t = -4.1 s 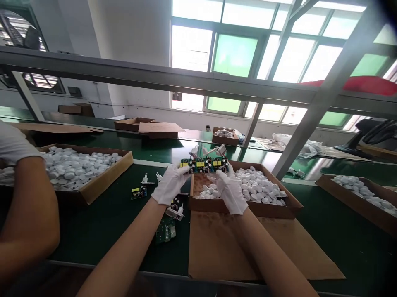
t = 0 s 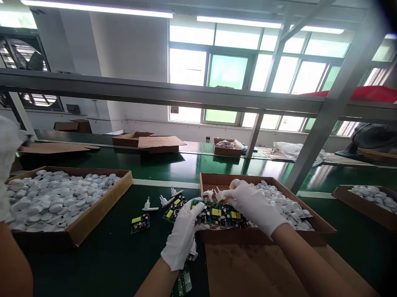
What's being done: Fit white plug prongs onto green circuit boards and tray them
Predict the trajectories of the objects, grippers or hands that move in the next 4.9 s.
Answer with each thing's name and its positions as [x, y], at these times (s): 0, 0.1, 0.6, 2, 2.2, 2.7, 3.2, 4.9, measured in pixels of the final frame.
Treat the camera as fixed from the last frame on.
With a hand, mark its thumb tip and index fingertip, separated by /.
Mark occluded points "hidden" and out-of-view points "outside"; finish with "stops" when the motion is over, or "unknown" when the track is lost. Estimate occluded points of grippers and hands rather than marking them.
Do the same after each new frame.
green circuit board strip with white plugs: [221, 215] [222, 217] [225, 223] [231, 230] [227, 227] [224, 222] [192, 193] [126, 232]
left hand: [206, 205]/[200, 197] [206, 205]/[202, 198] [209, 207]/[208, 202] [211, 208]/[212, 203] [215, 211]/[212, 201] [213, 208]/[211, 200] [180, 194]/[172, 184] [113, 236]/[115, 226]
right hand: [232, 199]/[225, 200] [230, 197]/[226, 201] [236, 210]/[228, 213] [242, 213]/[240, 208] [228, 208]/[227, 190] [223, 201]/[225, 176] [208, 193]/[209, 188] [131, 210]/[135, 214]

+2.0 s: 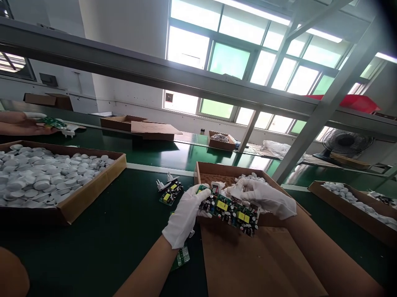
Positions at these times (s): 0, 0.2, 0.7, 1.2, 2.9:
green circuit board strip with white plugs: [228, 210] [225, 207] [222, 203] [193, 176] [123, 210]
left hand: [212, 189]/[211, 186] [215, 193]/[211, 184] [213, 190]/[211, 183] [182, 177]/[172, 167] [109, 214]/[110, 204]
right hand: [238, 196]/[235, 192] [227, 190]/[225, 176] [222, 185]/[224, 162] [209, 176]/[208, 173] [129, 189]/[132, 194]

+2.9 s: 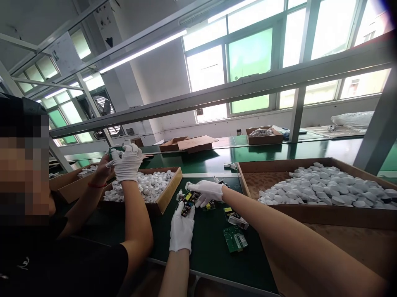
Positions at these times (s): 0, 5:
left hand: [182, 204]/[181, 198] [244, 173]/[247, 171]
right hand: [189, 187]/[192, 191] [264, 176]/[258, 174]

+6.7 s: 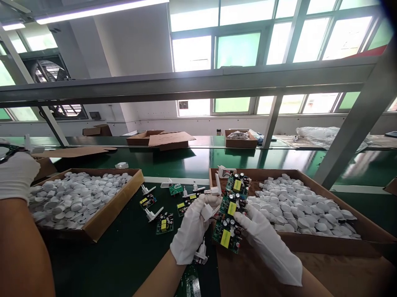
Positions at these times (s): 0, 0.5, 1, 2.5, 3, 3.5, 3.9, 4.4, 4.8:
green circuit board strip with white plugs: [231, 211] [237, 207] [237, 207] [237, 222] [240, 230] [235, 230] [237, 193] [213, 194] [212, 196]
left hand: [209, 199]/[219, 201] [212, 201]/[221, 203] [213, 205]/[214, 217] [195, 188]/[198, 187] [188, 187]/[194, 187] [198, 194]/[200, 193] [205, 195]/[211, 188] [202, 196]/[201, 192] [202, 197]/[198, 195]
right hand: [231, 212]/[228, 205] [240, 203]/[236, 196] [240, 202]/[234, 196] [238, 215]/[234, 216] [239, 219]/[233, 231] [235, 223]/[227, 221] [222, 201]/[222, 187] [225, 180]/[227, 178] [225, 188]/[228, 181]

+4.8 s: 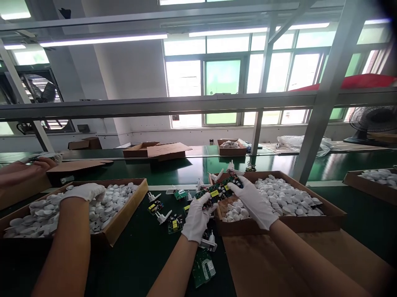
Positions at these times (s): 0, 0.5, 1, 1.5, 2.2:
green circuit board strip with white plugs: [218, 192] [230, 189] [226, 200] [219, 234] [207, 249]
single green circuit board with white plug: hidden [208, 198] [179, 206] [149, 213] [141, 231]
right hand: [228, 184]/[229, 179] [235, 183]/[230, 182] [234, 190]/[234, 186] [230, 213]/[225, 209] [222, 229]/[212, 225]

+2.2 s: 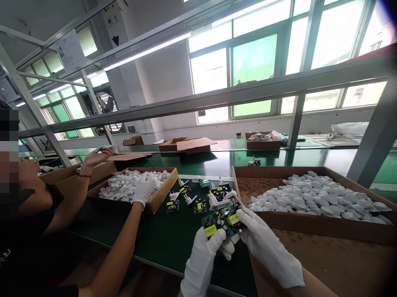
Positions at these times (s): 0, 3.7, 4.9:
left hand: [227, 227]/[233, 232] [197, 222]/[190, 209] unknown

